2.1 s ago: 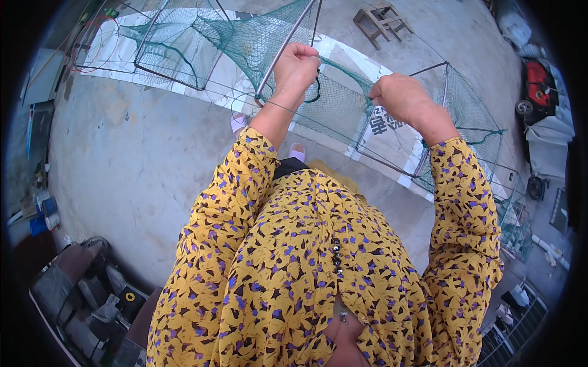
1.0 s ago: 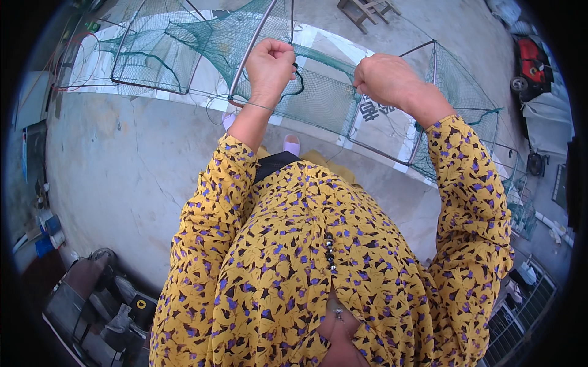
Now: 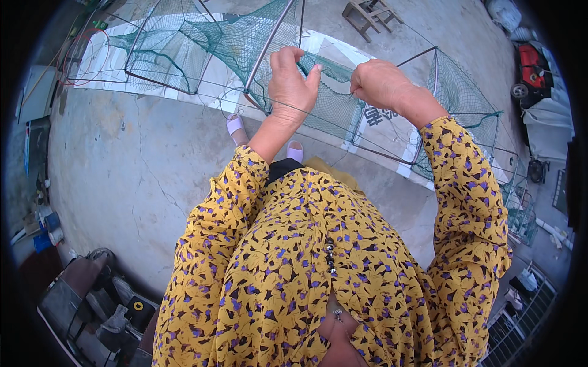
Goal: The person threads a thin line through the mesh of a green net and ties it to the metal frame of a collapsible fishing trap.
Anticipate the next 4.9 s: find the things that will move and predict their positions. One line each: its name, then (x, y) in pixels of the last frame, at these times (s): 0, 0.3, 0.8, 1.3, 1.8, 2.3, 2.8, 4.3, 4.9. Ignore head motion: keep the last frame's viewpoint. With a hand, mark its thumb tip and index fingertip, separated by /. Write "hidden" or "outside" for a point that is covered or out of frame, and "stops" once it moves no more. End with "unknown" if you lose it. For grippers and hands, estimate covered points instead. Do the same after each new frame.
thin green line: (352, 93) (353, 90) (369, 90) (390, 143) (432, 139) (344, 92) (354, 94) (367, 65) (377, 92)
green mesh net: (333, 90) (316, 80) (325, 76) (338, 79) (338, 78) (317, 74) (320, 77) (324, 82) (324, 82)
left hand: (307, 65)/(296, 54) (359, 101)/(349, 89) (349, 97)/(351, 96) (342, 91)/(341, 89) (340, 90)/(338, 90) (339, 87)/(341, 89) (346, 89)/(349, 92) (347, 58)/(355, 49) (367, 109)/(367, 103)
right hand: (362, 92)/(359, 89) (362, 88)/(364, 85) (390, 92)/(389, 79) (440, 168)/(447, 165) (538, 147)/(536, 144) (352, 85)/(355, 86) (360, 90)/(360, 85) (374, 83)/(376, 83) (372, 68)/(375, 68)

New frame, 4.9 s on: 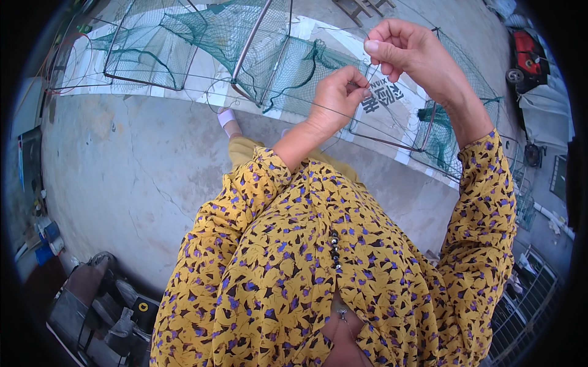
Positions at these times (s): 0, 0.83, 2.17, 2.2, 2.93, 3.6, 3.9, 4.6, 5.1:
thin green line: (373, 73) (370, 93) (372, 75) (373, 74) (369, 73) (386, 73) (367, 77) (371, 82) (368, 83)
green mesh net: (314, 64) (314, 64) (322, 64) (323, 64) (327, 76) stops
right hand: (368, 46)/(370, 47) (384, 107)/(382, 101) (383, 51)/(390, 55) (382, 54)/(391, 57) (372, 60)/(373, 60) (414, 57)/(418, 50) (374, 59)/(385, 59) (381, 76)/(375, 74) (380, 75)/(374, 71)

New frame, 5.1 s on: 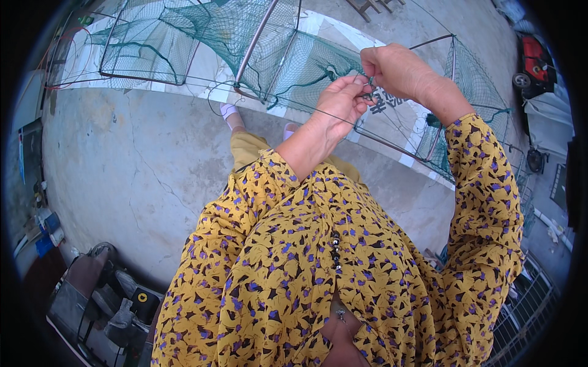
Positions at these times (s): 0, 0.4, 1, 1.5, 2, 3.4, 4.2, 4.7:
thin green line: (370, 81) (365, 87) (372, 85) (377, 79) (366, 93) (367, 76) (370, 74) (375, 84)
left hand: (359, 82)/(364, 80) (362, 86)/(363, 86) (368, 88)/(366, 87) (370, 90)/(377, 96) (361, 91)/(372, 107) (366, 75)/(361, 74) (374, 80)/(372, 76) (375, 84)/(376, 88)
right hand: (382, 73)/(377, 69) (378, 86)/(370, 80) (379, 89)/(385, 83) (382, 55)/(378, 58) (378, 78)/(374, 72) (379, 83)/(382, 80) (378, 71)/(383, 69) (375, 78)/(381, 83)

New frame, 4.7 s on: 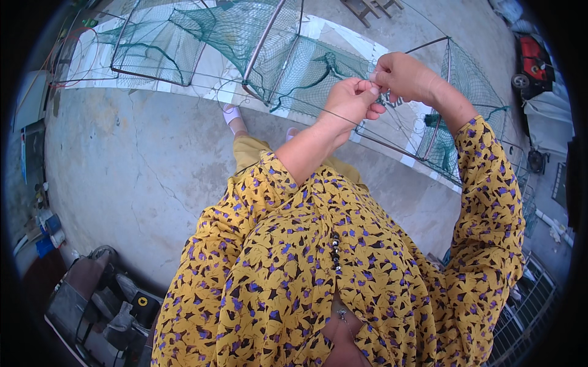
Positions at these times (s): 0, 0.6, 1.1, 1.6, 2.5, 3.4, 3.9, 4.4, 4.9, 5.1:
thin green line: (378, 88) (394, 96) (397, 62) (413, 61) (437, 38) (420, 56) (455, 48) (457, 62) (458, 71) (452, 73)
green mesh net: (326, 68) (326, 68) (326, 63) (418, 84) stops
left hand: (378, 89)/(379, 92) (381, 91)/(381, 82) (379, 77)/(375, 77) (400, 76)/(398, 66) (430, 49)/(425, 51) (313, 175)/(322, 162) (475, 48)/(474, 32) (456, 59)/(455, 51) (457, 67)/(459, 65) (453, 68)/(456, 67)
right hand: (378, 82)/(384, 87) (408, 106)/(410, 110) (417, 63)/(418, 75) (438, 24)/(431, 32) (440, 47)/(437, 45) (431, 21)/(434, 22) (456, 32)/(459, 33) (471, 43)/(466, 43) (463, 72)/(459, 74) (452, 74)/(447, 76)

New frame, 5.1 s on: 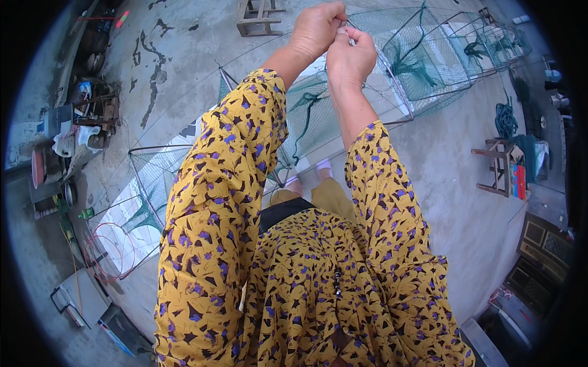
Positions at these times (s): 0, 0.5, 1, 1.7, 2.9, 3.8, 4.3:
thin green line: (344, 28) (348, 35) (339, 36) (336, 38) (332, 35) (335, 25) (340, 26)
left hand: (341, 21)/(341, 17) (344, 27)/(350, 24) (343, 21)/(348, 38) (333, 39)/(334, 37) (327, 14)/(320, 17) (329, 13)/(327, 13) (333, 26)/(331, 20)
right hand: (342, 31)/(343, 34) (353, 31)/(351, 30) (341, 34)/(337, 35) (338, 36)/(329, 34) (338, 36)/(329, 35) (328, 18)/(330, 13) (337, 15)/(346, 17)

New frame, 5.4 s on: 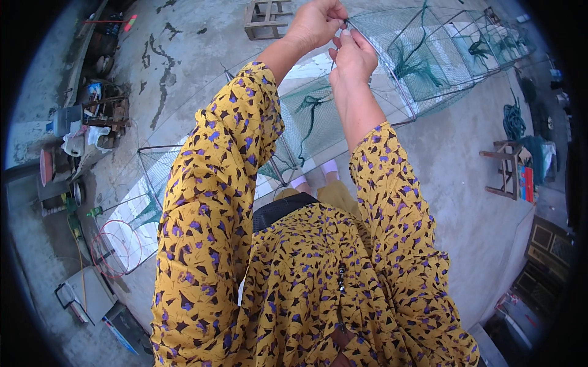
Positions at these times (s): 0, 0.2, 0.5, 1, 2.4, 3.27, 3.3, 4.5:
thin green line: (343, 27) (346, 25) (348, 27) (341, 31) (338, 40) (317, 32) (318, 32) (328, 25)
left hand: (337, 22)/(340, 14) (340, 24)/(343, 19) (348, 23)/(342, 23) (347, 21)/(331, 26) (326, 16)/(321, 16) (311, 21)/(307, 25) (312, 21)/(307, 26) (336, 12)/(333, 12)
right hand: (344, 32)/(347, 31) (348, 25)/(349, 30) (349, 30)/(347, 32) (343, 30)/(340, 31) (343, 42)/(340, 42) (319, 35)/(319, 37) (319, 35)/(319, 37) (343, 30)/(329, 36)

